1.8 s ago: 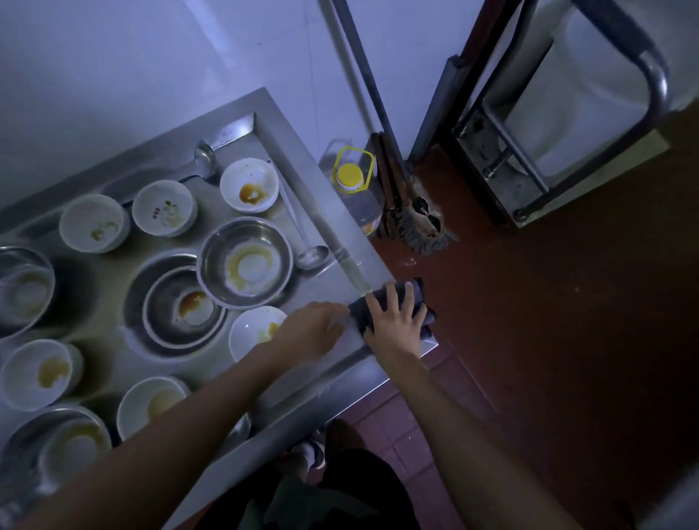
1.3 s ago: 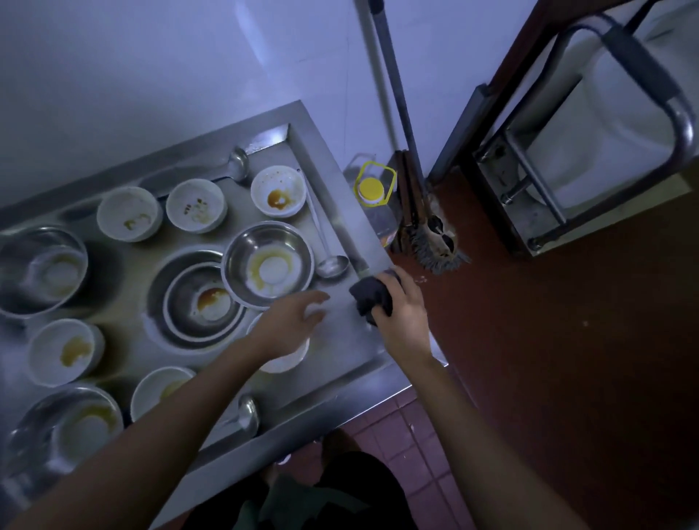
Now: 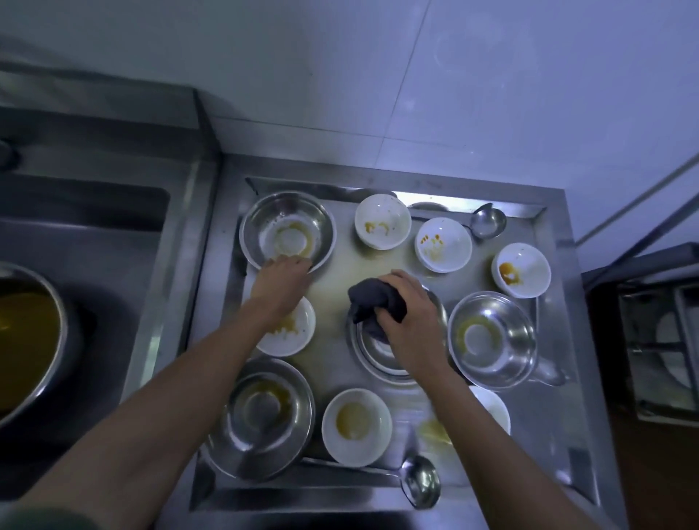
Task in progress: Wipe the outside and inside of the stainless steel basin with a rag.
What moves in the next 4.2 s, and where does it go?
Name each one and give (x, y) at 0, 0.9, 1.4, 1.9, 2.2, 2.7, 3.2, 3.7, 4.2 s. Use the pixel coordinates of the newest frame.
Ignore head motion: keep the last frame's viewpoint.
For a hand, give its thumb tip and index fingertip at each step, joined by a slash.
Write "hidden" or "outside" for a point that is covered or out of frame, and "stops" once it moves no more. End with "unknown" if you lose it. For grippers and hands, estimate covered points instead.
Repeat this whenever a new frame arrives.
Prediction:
dark rag with yellow trim: (375, 303) (452, 313) (502, 323) (489, 362) (519, 371) (508, 351) (503, 404) (508, 384) (520, 354)
stainless steel basin: (288, 231) (399, 335) (446, 374) (430, 393) (439, 361) (453, 391) (421, 340) (445, 423) (433, 362)
left hand: (298, 277)/(300, 275) (411, 323)/(415, 309) (452, 394)/(473, 377) (461, 398)/(486, 373) (459, 387)/(482, 363) (483, 388)/(515, 374) (418, 377)/(429, 354) (468, 405)/(500, 394) (424, 386)/(455, 377)
right hand: (383, 313)/(381, 281) (456, 326)/(468, 269) (501, 324)/(483, 302) (477, 377)/(470, 326) (520, 378)/(512, 326) (509, 355)/(488, 317) (508, 415)/(500, 357) (510, 407)/(490, 347) (526, 345)/(528, 321)

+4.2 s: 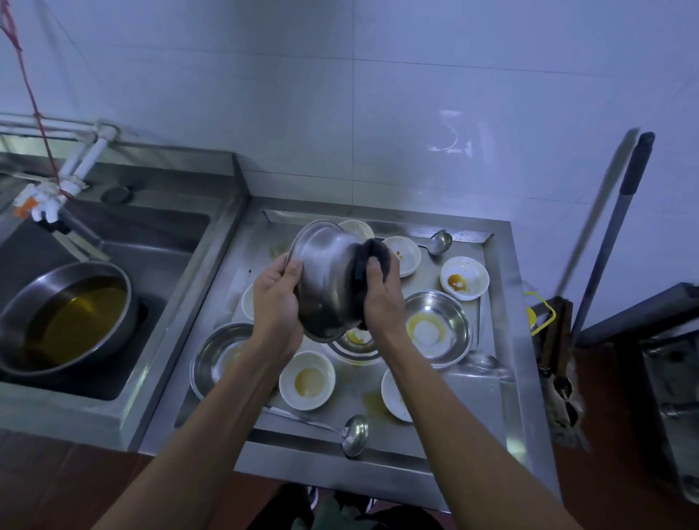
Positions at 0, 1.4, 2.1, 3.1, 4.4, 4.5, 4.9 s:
dark rag with yellow trim: (370, 266) (349, 271) (363, 269) (386, 272) (397, 306) (408, 277) (328, 293)
stainless steel basin: (327, 280) (336, 333) (329, 271) (351, 285) (325, 292) (324, 300) (337, 307)
left hand: (298, 265)/(314, 260) (328, 299)/(343, 286) (306, 266)/(320, 259) (333, 284)/(345, 280) (280, 273)/(308, 278) (281, 273)/(305, 282) (288, 278)/(317, 286)
right hand: (372, 259)/(372, 243) (334, 286)/(331, 263) (358, 274)/(367, 243) (393, 251)/(382, 238) (392, 288)/(401, 272) (391, 284)/(399, 261) (305, 329)/(307, 291)

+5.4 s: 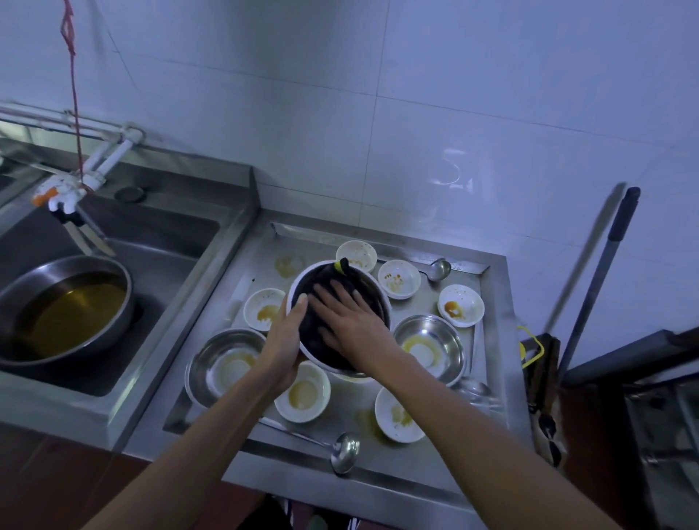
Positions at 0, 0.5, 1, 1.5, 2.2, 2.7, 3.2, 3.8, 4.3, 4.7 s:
dark rag with yellow trim: (333, 301) (327, 305) (337, 278) (303, 289) (321, 288) (343, 290) (301, 289) (344, 253) (314, 252) (332, 265)
stainless steel basin: (339, 317) (334, 285) (313, 283) (319, 270) (319, 266) (319, 301) (325, 298) (321, 291) (319, 307) (309, 276)
left hand: (305, 296)/(316, 293) (315, 278)/(317, 255) (284, 250)/(294, 245) (284, 238)/(299, 250) (289, 229)/(302, 233) (294, 256)/(308, 270) (281, 258)/(306, 273) (288, 260)/(307, 271) (286, 260)/(309, 266) (280, 252)/(292, 250)
right hand: (321, 327)/(311, 294) (310, 310)/(308, 288) (333, 313)/(325, 291) (285, 324)/(284, 298) (302, 301)/(309, 286) (343, 320)/(342, 296) (306, 317)/(290, 286) (341, 282)/(339, 245) (320, 272)/(301, 240) (326, 285)/(316, 260)

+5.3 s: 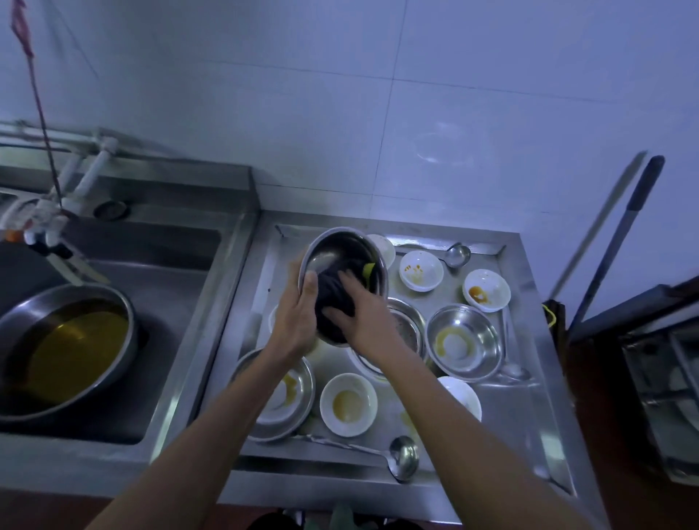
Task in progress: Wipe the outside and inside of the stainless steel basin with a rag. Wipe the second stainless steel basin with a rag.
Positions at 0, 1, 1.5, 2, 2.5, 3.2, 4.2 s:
dark rag with yellow trim: (341, 291) (345, 286) (343, 270) (345, 274) (363, 291) (514, 373) (526, 354)
stainless steel basin: (342, 282) (319, 281) (311, 263) (311, 259) stops
stainless steel basin: (464, 343) (464, 343) (464, 343) (464, 343) (464, 343) (464, 343) (449, 328)
left hand: (310, 270)/(321, 255) (291, 252)/(299, 256) (287, 244)/(295, 249) (290, 257)/(273, 241) (317, 292)/(326, 279) (448, 371)/(464, 364) (445, 330)/(445, 334)
right hand: (329, 311)/(338, 271) (360, 296)/(349, 275) (352, 277)/(347, 256) (352, 279)/(349, 259) (372, 299)/(369, 275) (521, 382)/(527, 358) (532, 361)/(537, 338)

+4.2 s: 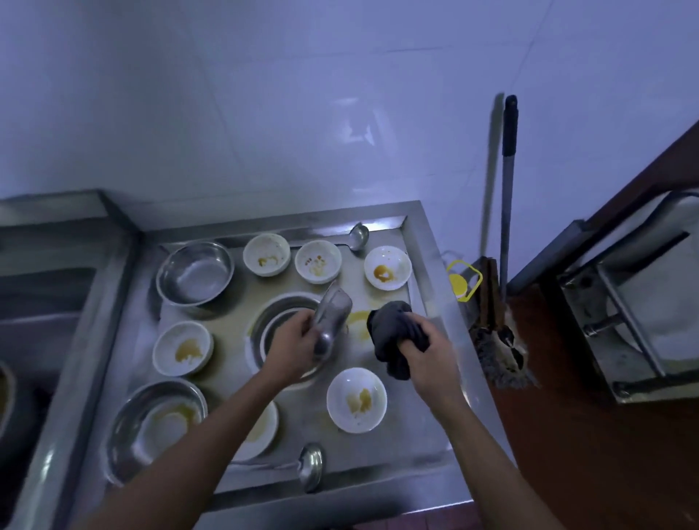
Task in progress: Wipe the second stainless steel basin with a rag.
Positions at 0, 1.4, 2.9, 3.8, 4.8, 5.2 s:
dark rag with yellow trim: (393, 335) (277, 294) (285, 285) (266, 307) (233, 282) (272, 283)
stainless steel basin: (330, 321) (266, 330) (257, 319) (233, 298) (244, 353) (229, 304)
left hand: (320, 326)/(321, 331) (252, 308)/(270, 302) (230, 308)/(245, 310) (193, 308)/(209, 294) (225, 316)/(240, 300) (189, 300)/(205, 286)
right hand: (401, 341)/(400, 316) (272, 307)/(274, 278) (285, 263)/(272, 255) (254, 348)/(257, 305) (237, 308)/(224, 284) (271, 298)/(268, 272)

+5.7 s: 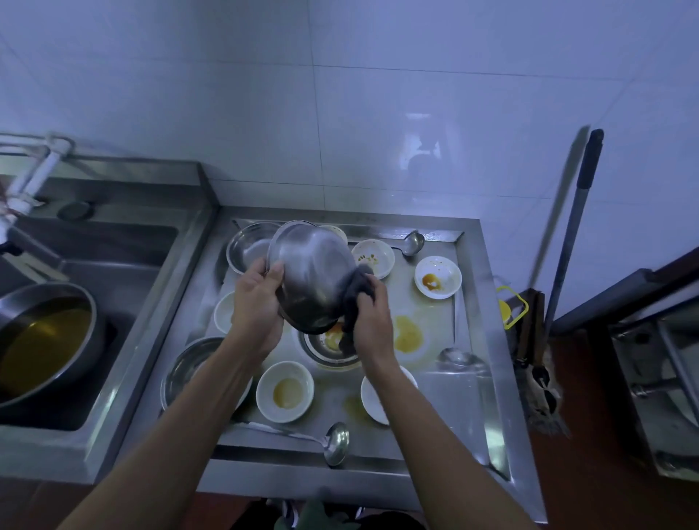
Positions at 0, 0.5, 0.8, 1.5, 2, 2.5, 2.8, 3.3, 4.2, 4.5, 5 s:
dark rag with yellow trim: (355, 303) (368, 305) (367, 310) (364, 327) (290, 286) (296, 279) (267, 287) (296, 287) (296, 301) (263, 305) (295, 328)
stainless steel basin: (312, 276) (331, 269) (335, 263) (305, 292) (309, 299) (288, 285) (272, 262) (242, 288) (264, 296) (282, 280) (291, 288)
left hand: (282, 264)/(294, 260) (328, 311)/(341, 299) (326, 303)/(338, 293) (253, 273)/(282, 271) (269, 262)/(293, 266) (264, 261)/(275, 249) (248, 258)/(258, 239) (242, 257)/(248, 242) (252, 262)/(266, 254) (259, 249)/(273, 250) (281, 261)/(287, 260)
right hand: (358, 295)/(356, 274) (381, 253)/(379, 254) (371, 272)/(379, 260) (361, 294)/(366, 281) (280, 308)/(285, 277) (294, 295)/(305, 272) (257, 292)/(259, 271) (293, 317)/(296, 293) (297, 328)/(300, 304) (254, 323)/(255, 301) (292, 360)/(294, 333)

